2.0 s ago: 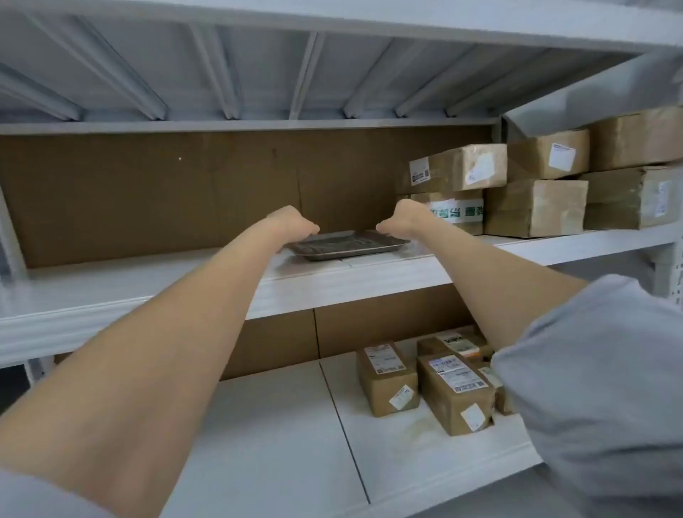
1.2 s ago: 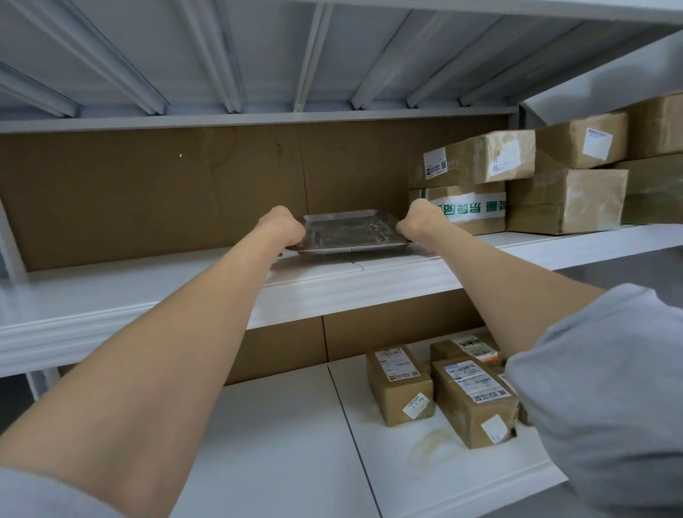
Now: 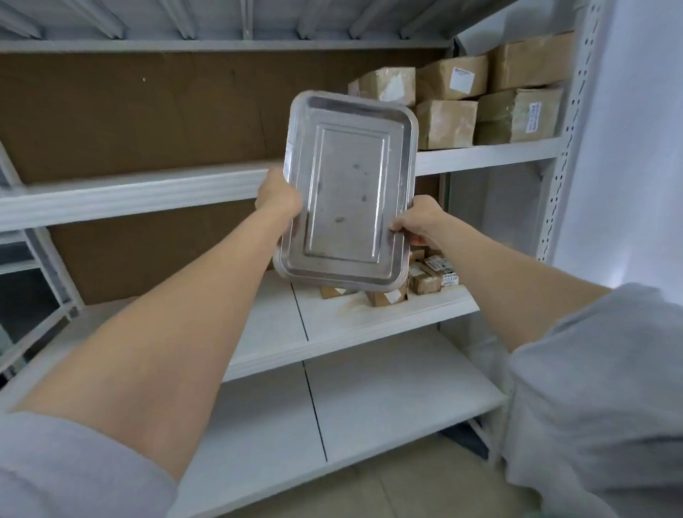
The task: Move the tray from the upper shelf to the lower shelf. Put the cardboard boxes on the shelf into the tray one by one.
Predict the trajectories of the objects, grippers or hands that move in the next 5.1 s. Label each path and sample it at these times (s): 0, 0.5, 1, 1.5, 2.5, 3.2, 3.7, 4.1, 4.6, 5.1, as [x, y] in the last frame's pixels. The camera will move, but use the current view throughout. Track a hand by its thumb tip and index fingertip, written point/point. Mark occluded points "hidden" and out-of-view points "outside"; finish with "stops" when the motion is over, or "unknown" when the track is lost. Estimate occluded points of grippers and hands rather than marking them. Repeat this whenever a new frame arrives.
rectangular metal tray: [347, 192] [357, 284] [316, 310] [275, 288] [242, 297] [250, 304] [254, 301] [253, 288] stops
left hand: [282, 193]/[285, 182] [295, 260]/[303, 256] [258, 296]/[254, 299] [234, 310]/[233, 307] [198, 313]/[198, 311] [214, 321]/[217, 318] [226, 317]/[225, 315] [260, 277]/[257, 277] [324, 258]/[322, 260] [323, 256]/[312, 262]
right hand: [392, 228]/[397, 219] [409, 294]/[408, 286] [356, 317]/[357, 308] [300, 301]/[302, 300] [300, 308]/[299, 302] [310, 307]/[318, 308] [306, 306]/[316, 302] [314, 288]/[321, 288] [348, 265]/[358, 259] [326, 261]/[347, 253]

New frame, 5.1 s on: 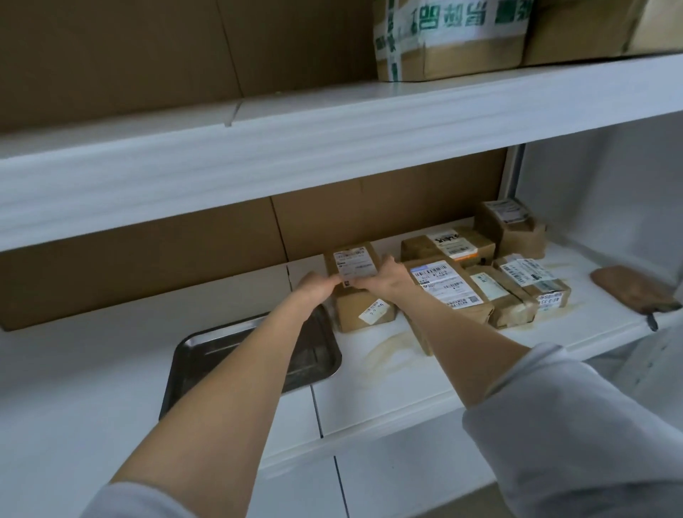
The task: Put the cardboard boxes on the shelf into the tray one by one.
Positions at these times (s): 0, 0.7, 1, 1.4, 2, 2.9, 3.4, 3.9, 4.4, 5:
cardboard box with white shipping label: [359, 288] [350, 282] [354, 276] [344, 252] [331, 249] [332, 257] [336, 249] [335, 251] [343, 251] [345, 261]
left hand: [340, 273]/[322, 277] [337, 263]/[336, 281] [326, 256]/[331, 272] [301, 241]/[294, 250] [337, 247]/[321, 248] [314, 259]/[298, 239] [363, 258]/[298, 233] [355, 254]/[317, 245] [320, 238]/[330, 258] [316, 253]/[322, 263]
right hand: [345, 283]/[379, 262] [328, 289]/[367, 263] [330, 276]/[367, 259] [336, 247]/[368, 241] [325, 258]/[374, 239] [347, 260]/[358, 257] [355, 238]/[357, 250] [357, 237]/[355, 237] [379, 237]/[365, 273] [359, 261]/[366, 263]

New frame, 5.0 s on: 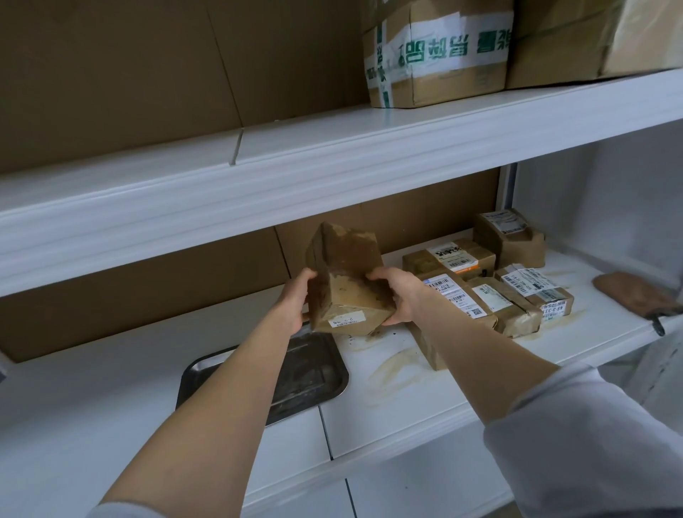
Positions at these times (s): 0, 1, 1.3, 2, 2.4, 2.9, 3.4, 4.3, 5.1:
cardboard box with white shipping label: [348, 280] [339, 279] [340, 278] [345, 301] [324, 309] [267, 315] [210, 359] [199, 383] [197, 380]
cardboard box with blue-marked white label: [455, 303] [455, 303] [455, 303] [455, 303] [455, 303] [455, 303] [455, 303] [455, 303] [438, 319]
left hand: [319, 273]/[325, 283] [322, 293]/[321, 291] [321, 302]/[323, 289] [303, 313]/[329, 311] [283, 321]/[304, 322] [253, 294]/[251, 289] [196, 343]/[196, 343] [187, 338]/[165, 342] [392, 296]/[377, 299]
right hand: [362, 279]/[369, 281] [367, 257]/[362, 285] [373, 265]/[362, 281] [383, 280]/[363, 297] [353, 277]/[326, 307] [251, 286]/[291, 295] [226, 343]/[234, 335] [211, 347]/[239, 332] [416, 287]/[442, 272]

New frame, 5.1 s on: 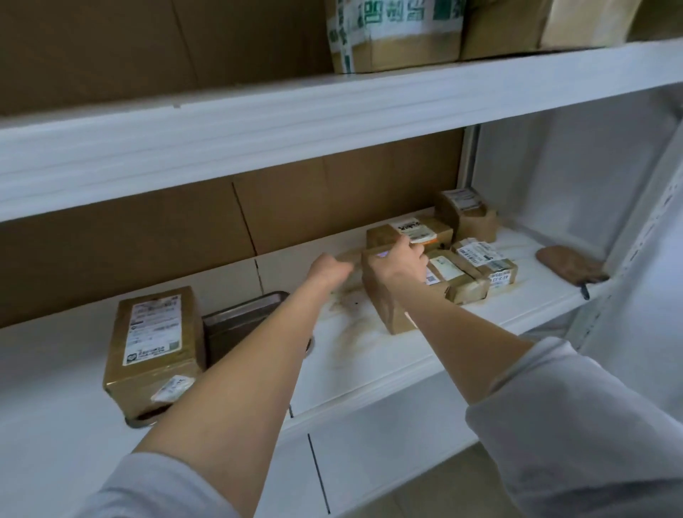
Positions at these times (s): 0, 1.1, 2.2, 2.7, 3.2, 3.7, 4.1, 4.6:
cardboard box with blue-marked white label: [397, 288] [371, 249] [377, 254] [371, 253] [364, 251] [352, 250] [358, 250] [342, 249]
left hand: [352, 264]/[339, 268] [357, 259]/[354, 250] [343, 248]/[352, 235] [347, 261]/[346, 245] [339, 269]/[334, 253] [328, 239]/[336, 234] [371, 233]/[339, 239] [326, 228]/[336, 248]
right hand: [375, 255]/[400, 242] [374, 262]/[397, 236] [359, 234]/[404, 251] [380, 252]/[395, 243] [397, 268]/[397, 249] [378, 235]/[382, 235] [363, 219]/[365, 227] [391, 221]/[403, 240]

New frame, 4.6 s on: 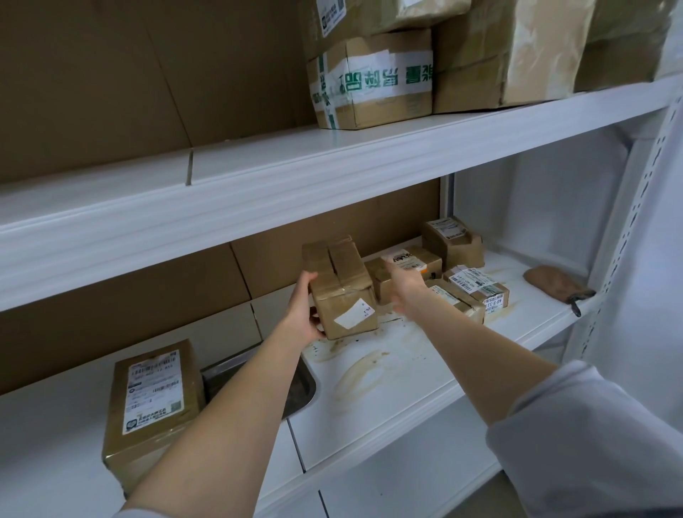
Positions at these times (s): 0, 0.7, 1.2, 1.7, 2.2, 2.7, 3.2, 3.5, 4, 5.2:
cardboard box with blue-marked white label: [339, 288] [344, 282] [346, 283] [345, 282] [354, 277] [348, 279] [341, 287] [324, 293] [287, 310] [234, 380]
left hand: [323, 271]/[334, 289] [307, 297]/[314, 283] [313, 290]/[315, 284] [341, 286]/[330, 286] [327, 265]/[339, 291] [311, 260]/[341, 288] [330, 270]/[333, 290] [339, 281]/[296, 275] [298, 304]/[275, 293] [193, 363]/[193, 371]
right hand: [386, 259]/[398, 275] [386, 290]/[371, 279] [385, 294]/[377, 279] [380, 284]/[371, 277] [369, 266]/[367, 285] [382, 270]/[366, 291] [392, 272]/[388, 289] [350, 258]/[373, 272] [285, 295]/[298, 304] [239, 356]/[253, 348]

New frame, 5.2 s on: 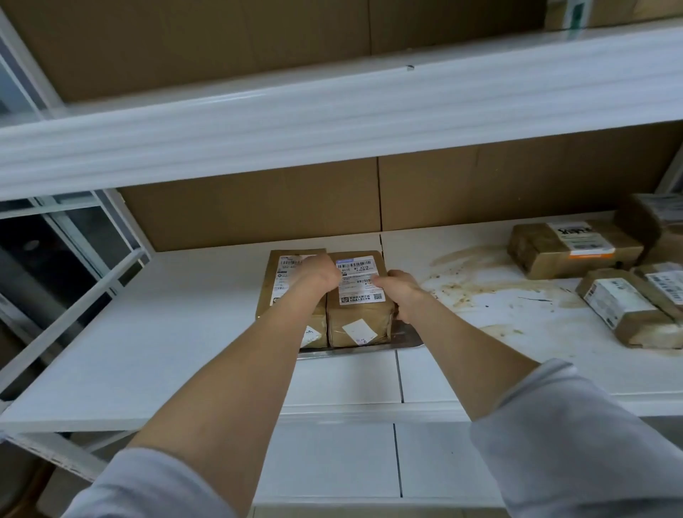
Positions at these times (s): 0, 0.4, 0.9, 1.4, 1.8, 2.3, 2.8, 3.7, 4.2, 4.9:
cardboard box with orange-edged label: [574, 248] [574, 248] [574, 248] [574, 248] [574, 248] [569, 246] [555, 228] [582, 269] [558, 272] [546, 284]
left hand: [329, 271]/[327, 277] [384, 265]/[375, 262] [509, 267]/[492, 253] [578, 274]/[564, 270] [559, 244]/[544, 241] [553, 241]/[541, 242] [539, 218]/[517, 222] [528, 263]/[514, 224] [519, 211]/[505, 231] [510, 247]/[492, 276]
right hand: [368, 278]/[380, 276] [417, 259]/[434, 249] [539, 270]/[543, 266] [590, 273]/[591, 267] [605, 244]/[614, 246] [601, 239]/[628, 237] [588, 234]/[609, 235] [636, 254]/[646, 278] [636, 253]/[649, 295] [626, 263]/[632, 282]

